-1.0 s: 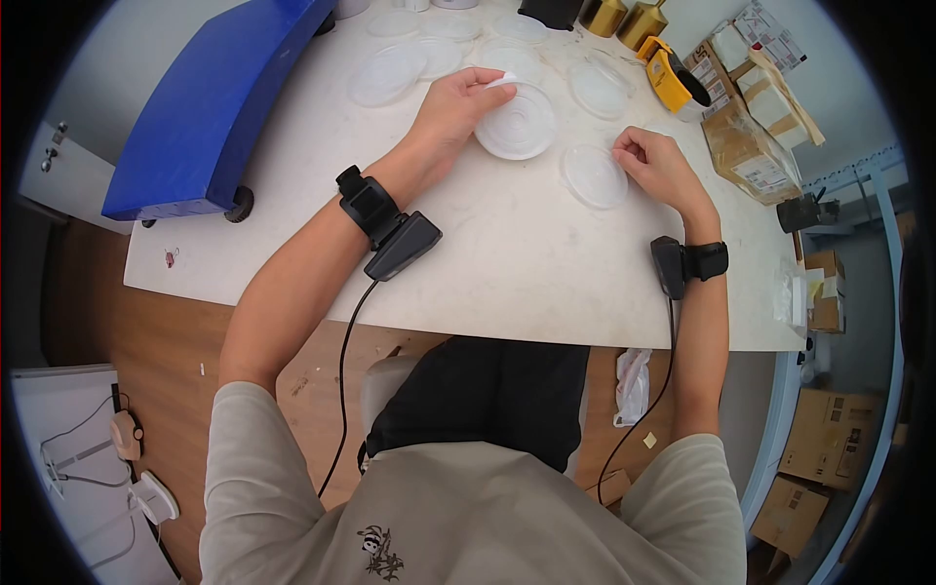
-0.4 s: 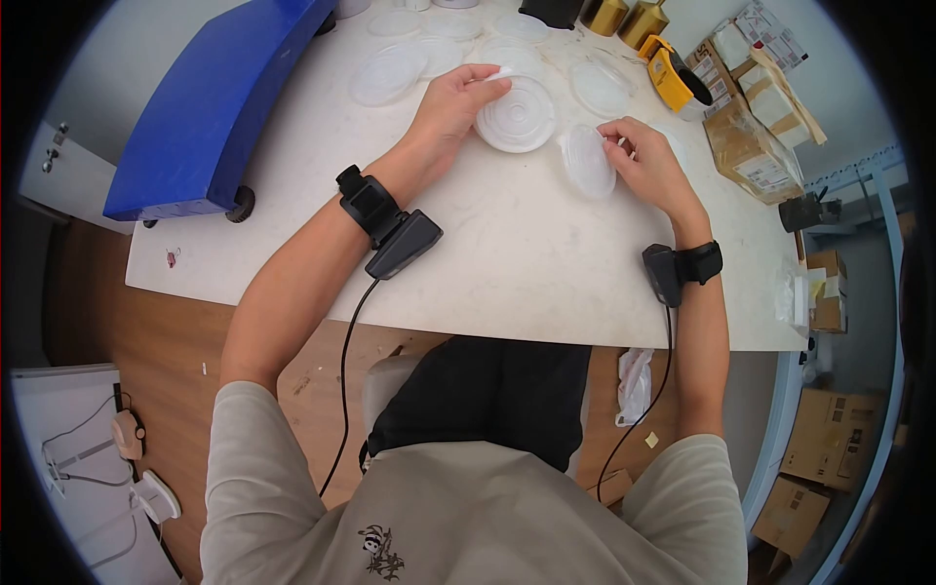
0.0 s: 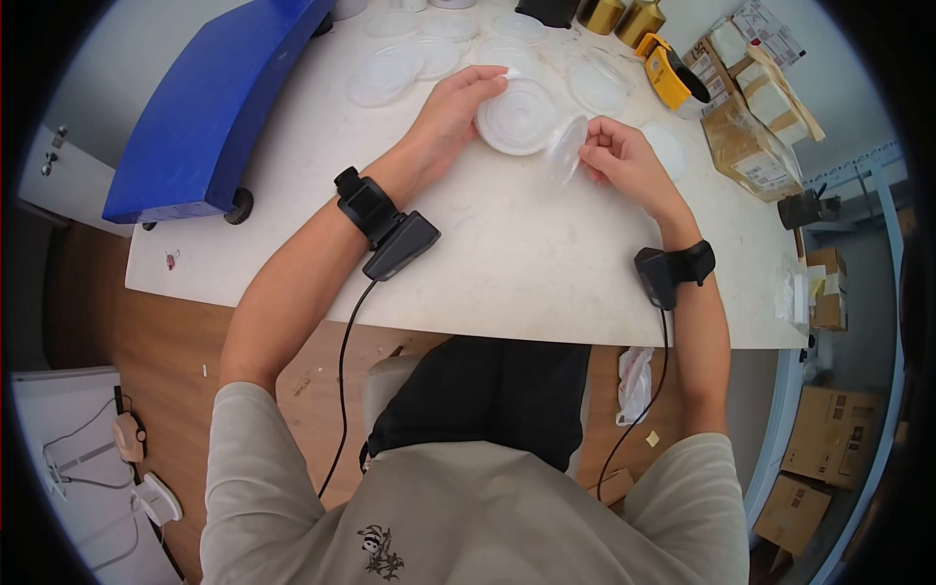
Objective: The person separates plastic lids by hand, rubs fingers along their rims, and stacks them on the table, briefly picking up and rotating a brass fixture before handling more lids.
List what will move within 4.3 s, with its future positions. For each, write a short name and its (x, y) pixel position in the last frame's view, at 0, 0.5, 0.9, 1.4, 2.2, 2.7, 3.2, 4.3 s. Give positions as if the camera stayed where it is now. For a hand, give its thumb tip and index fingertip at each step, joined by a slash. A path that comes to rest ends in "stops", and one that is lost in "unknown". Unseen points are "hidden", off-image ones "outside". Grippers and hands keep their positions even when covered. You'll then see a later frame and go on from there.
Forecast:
translucent round plastic lid: (566, 149) (526, 124) (524, 124) (531, 125) (530, 112) (526, 115) (526, 113) hidden
translucent round plastic lid: (661, 149) (661, 149) (661, 149) (661, 149) (653, 141) (648, 137) (613, 127) (567, 134)
left hand: (506, 79)/(513, 77) (500, 75)/(519, 78) (518, 82)/(522, 79) (533, 98)/(528, 84) (527, 100)/(522, 91) (517, 88)/(521, 94) (507, 78)/(519, 92) (504, 70)/(513, 76)
right hand: (583, 150)/(580, 147) (565, 144)/(564, 148) (562, 142)/(562, 149) (562, 140)/(563, 143) (640, 113)/(652, 100) (630, 151)/(650, 103) (590, 160)/(611, 83) (587, 147)/(587, 106)

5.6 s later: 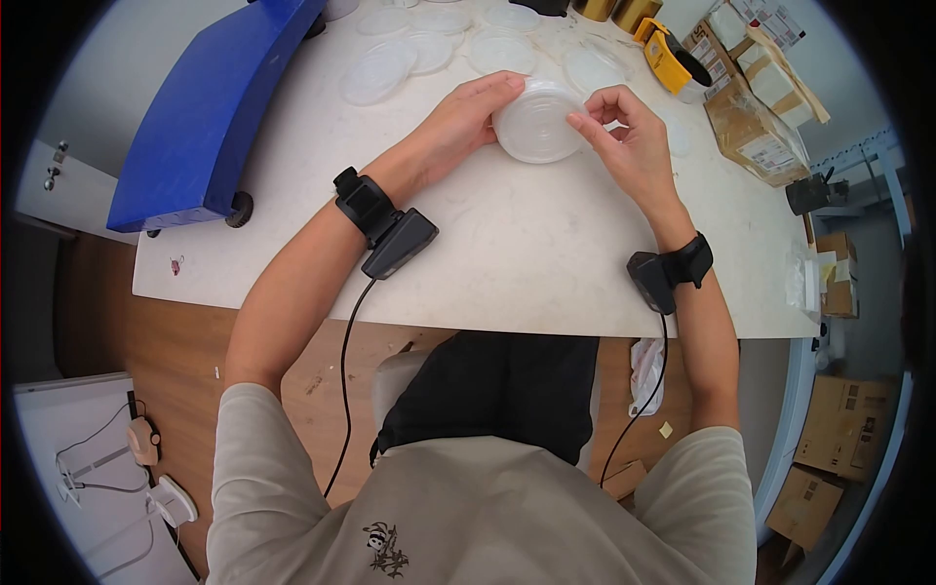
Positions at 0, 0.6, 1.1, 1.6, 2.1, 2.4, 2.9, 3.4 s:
stack of translucent plastic lids: hidden (539, 124) (538, 127) (494, 83) (514, 94) (510, 98) (504, 97) (510, 105)
translucent round plastic lid: (541, 123) (540, 123) (538, 126) (495, 77) (516, 91) (512, 97) (505, 95) (511, 103)
right hand: (570, 117)/(585, 111) (569, 116)/(579, 109) (568, 120)/(568, 116) (610, 98)/(617, 75) (602, 129)/(627, 87) (615, 111)/(625, 68) (608, 104)/(614, 72) (634, 95)/(633, 77)

